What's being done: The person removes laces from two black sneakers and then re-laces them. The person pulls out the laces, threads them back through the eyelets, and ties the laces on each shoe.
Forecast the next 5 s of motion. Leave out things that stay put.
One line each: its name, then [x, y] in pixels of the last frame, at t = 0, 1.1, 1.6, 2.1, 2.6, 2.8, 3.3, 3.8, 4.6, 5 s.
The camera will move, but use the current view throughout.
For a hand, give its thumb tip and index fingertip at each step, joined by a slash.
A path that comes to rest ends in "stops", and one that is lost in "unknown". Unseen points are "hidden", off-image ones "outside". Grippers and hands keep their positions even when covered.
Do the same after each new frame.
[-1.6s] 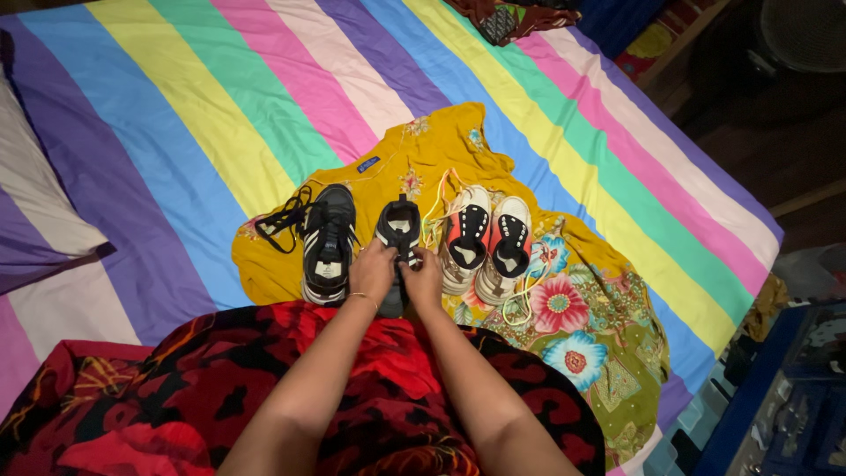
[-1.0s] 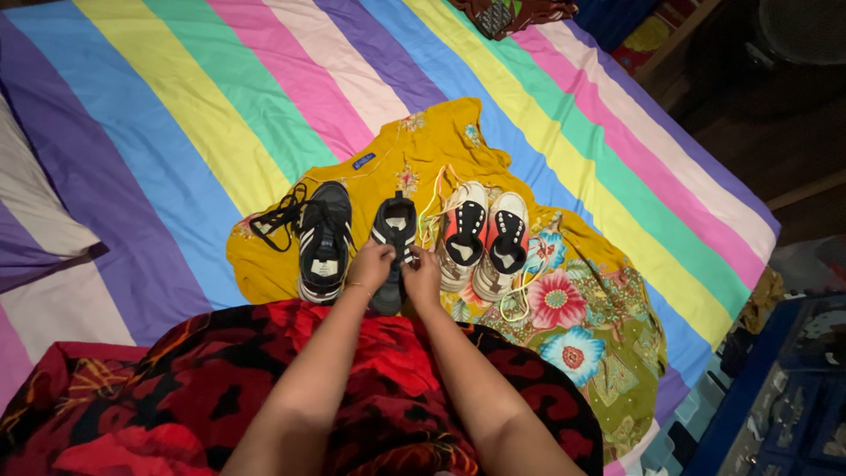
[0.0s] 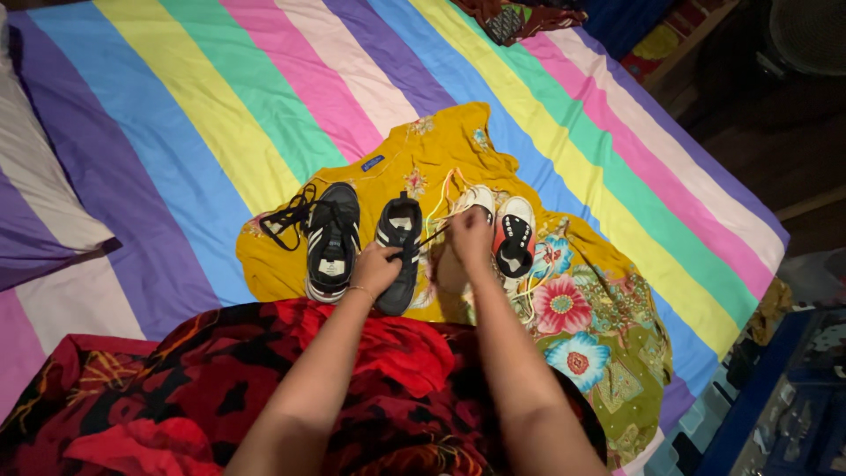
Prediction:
black shoelace: [431, 235] [453, 232] [400, 248] [391, 247] [392, 245] [392, 247] [362, 232] [264, 218] [374, 253] [379, 249]
left hand: [398, 261]/[401, 250] [389, 261]/[378, 232] [396, 248]/[381, 239] [384, 243]/[380, 240] [386, 244]/[383, 243] [387, 245]/[384, 245] [299, 187]/[300, 188] [104, 203]/[109, 199] [370, 253]/[370, 265] [378, 232]/[372, 234]
right hand: [458, 212]/[464, 216] [506, 182]/[505, 189] [409, 242]/[407, 244] [399, 251]/[402, 247] [397, 248]/[399, 244] [397, 250]/[399, 245] [394, 268]/[419, 240] [393, 268]/[428, 243] [383, 263]/[387, 249] [376, 293]/[378, 279]

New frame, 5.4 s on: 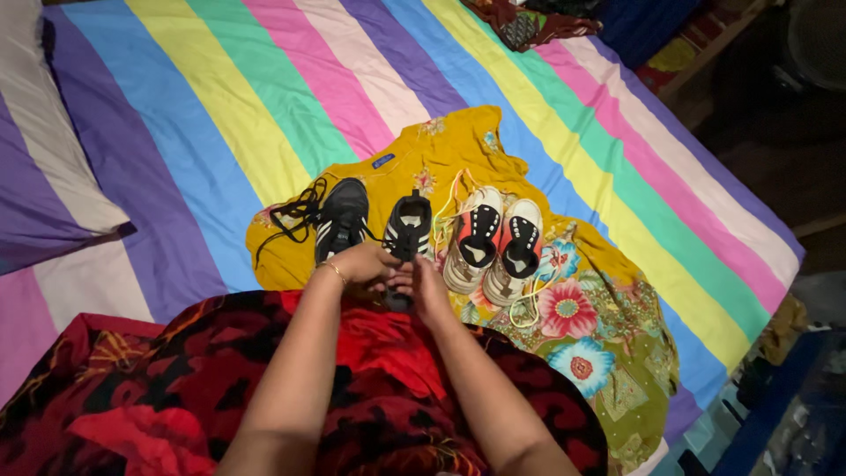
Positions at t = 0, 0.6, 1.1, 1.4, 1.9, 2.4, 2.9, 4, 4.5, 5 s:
black shoelace: [395, 263] [410, 253] [407, 255] [411, 254] [406, 255] [405, 255] [411, 246] [421, 242] stops
left hand: [392, 275]/[401, 269] [403, 300]/[379, 297] [396, 325]/[391, 317] [414, 273]/[414, 271] [406, 252]/[405, 252] [403, 244]/[408, 259] [400, 239]/[399, 232] [410, 245]/[411, 243] stops
right hand: [417, 255]/[398, 263] [456, 227]/[459, 217] [419, 257]/[423, 255] [421, 243]/[423, 242] [409, 269]/[406, 258] [409, 268]/[403, 261] [429, 245]/[429, 229] stops

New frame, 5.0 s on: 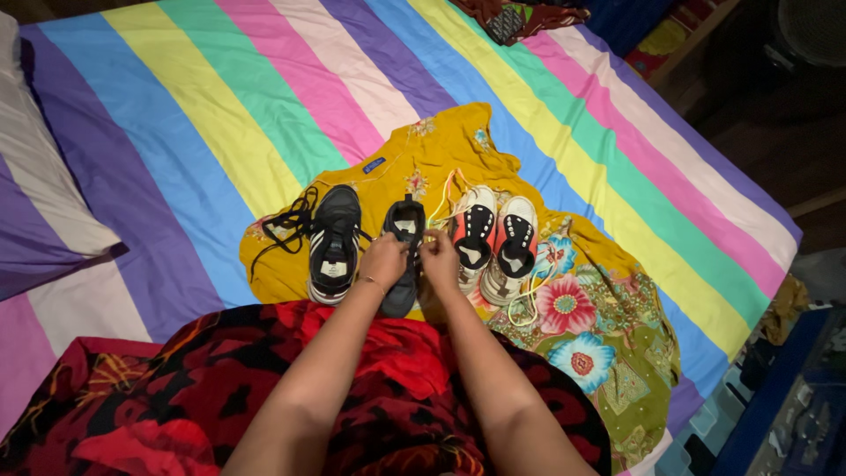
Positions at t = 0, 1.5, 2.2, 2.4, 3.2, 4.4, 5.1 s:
black shoelace: [412, 246] [398, 244] [394, 244] [394, 244] [385, 244] [375, 238] [372, 241]
left hand: [405, 252]/[409, 247] [401, 242]/[392, 238] [390, 243]/[391, 241] [390, 243]/[393, 241] [377, 231]/[372, 232] [373, 251]/[370, 250] [354, 217]/[359, 221]
right hand: [421, 246]/[428, 232] [410, 243]/[420, 220] [403, 244]/[409, 231] [401, 241]/[407, 231] [401, 260]/[417, 223] [398, 286]/[409, 255] [399, 296]/[396, 302]

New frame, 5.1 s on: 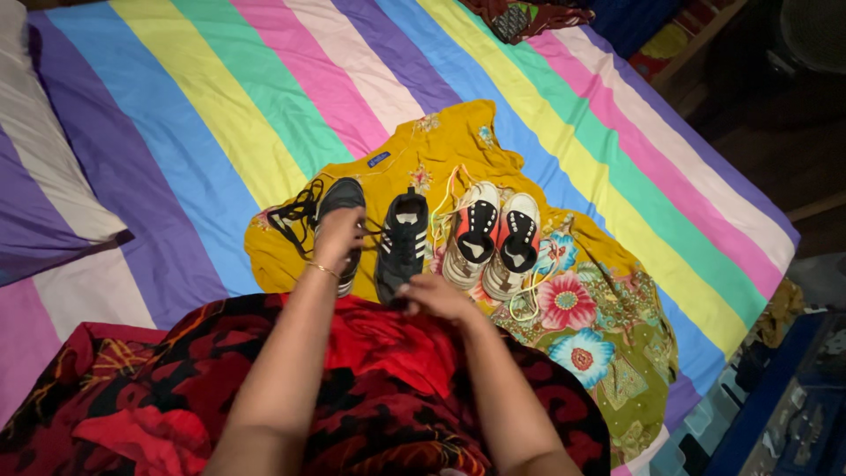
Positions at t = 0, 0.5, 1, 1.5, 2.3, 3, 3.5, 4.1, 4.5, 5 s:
black shoelace: [377, 235] [377, 241] [400, 246] [410, 240] [417, 246] [417, 244] [420, 242] [420, 239] [423, 242] [433, 240]
left hand: [360, 211]/[365, 215] [344, 229]/[331, 223] [375, 243]/[363, 235] [397, 231]/[403, 220] [414, 245]/[414, 237] [418, 238]/[415, 234] [425, 239]/[423, 235] [424, 236]/[416, 231] [420, 237]/[417, 233] [415, 245]/[414, 218]
right hand: [404, 291]/[400, 296] [454, 271]/[448, 266] [414, 242]/[410, 223] [419, 237]/[429, 229] [426, 241]/[425, 237] [425, 241]/[426, 237] [428, 242]/[425, 239] [427, 238]/[426, 234] [430, 239]/[423, 237] [447, 244]/[452, 241]

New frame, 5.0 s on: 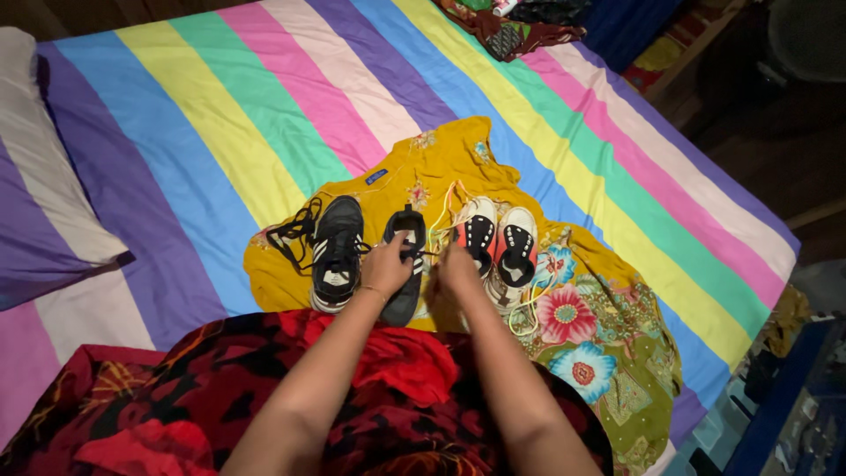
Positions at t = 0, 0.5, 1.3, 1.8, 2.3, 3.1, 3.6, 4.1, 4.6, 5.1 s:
black shoelace: [428, 255] [483, 246] [425, 262] [409, 236] [407, 246] [408, 241] [402, 250] stops
left hand: [410, 260]/[408, 234] [407, 264]/[405, 235] [376, 254]/[361, 260] [397, 230]/[383, 233] [400, 204]/[411, 221] [369, 209]/[379, 213] [266, 220]/[279, 216] [376, 247]/[383, 219] [376, 238]/[376, 239] [379, 238]/[372, 242]
right hand: [442, 259]/[446, 256] [587, 251]/[588, 249] [515, 226]/[516, 220] [426, 230]/[427, 212] [419, 257]/[410, 248] [437, 235]/[438, 226] [490, 255]/[492, 251] [431, 257]/[430, 242] [421, 256]/[429, 254] [421, 258]/[433, 261]

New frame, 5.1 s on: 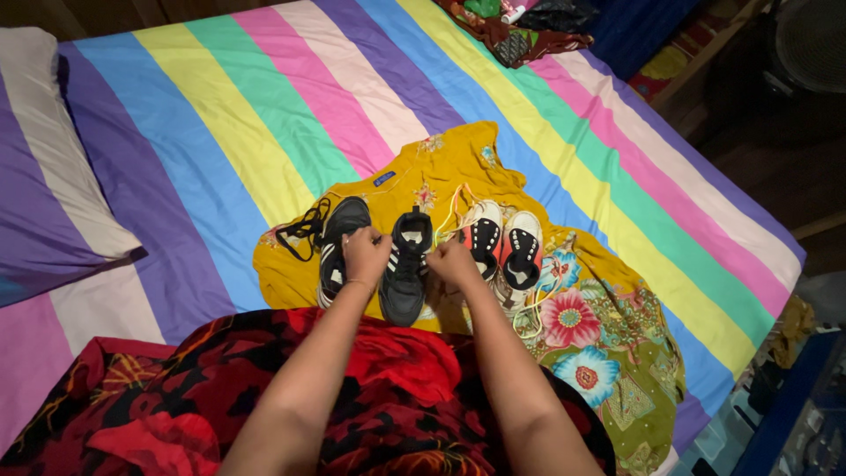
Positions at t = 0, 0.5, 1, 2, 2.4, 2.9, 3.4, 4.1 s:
left hand: [387, 235]/[380, 239] [409, 229]/[413, 233] [413, 230]/[418, 230] [411, 251]/[415, 247] [407, 244]/[408, 245] [410, 239]/[414, 247] [384, 236]/[390, 243] [374, 237]/[379, 240]
right hand: [428, 256]/[439, 260] [431, 224]/[421, 231] [412, 243]/[411, 239] [429, 245]/[423, 243] [418, 258]/[414, 253] [420, 253]/[420, 239] [434, 255]/[440, 249] [446, 258]/[448, 249]

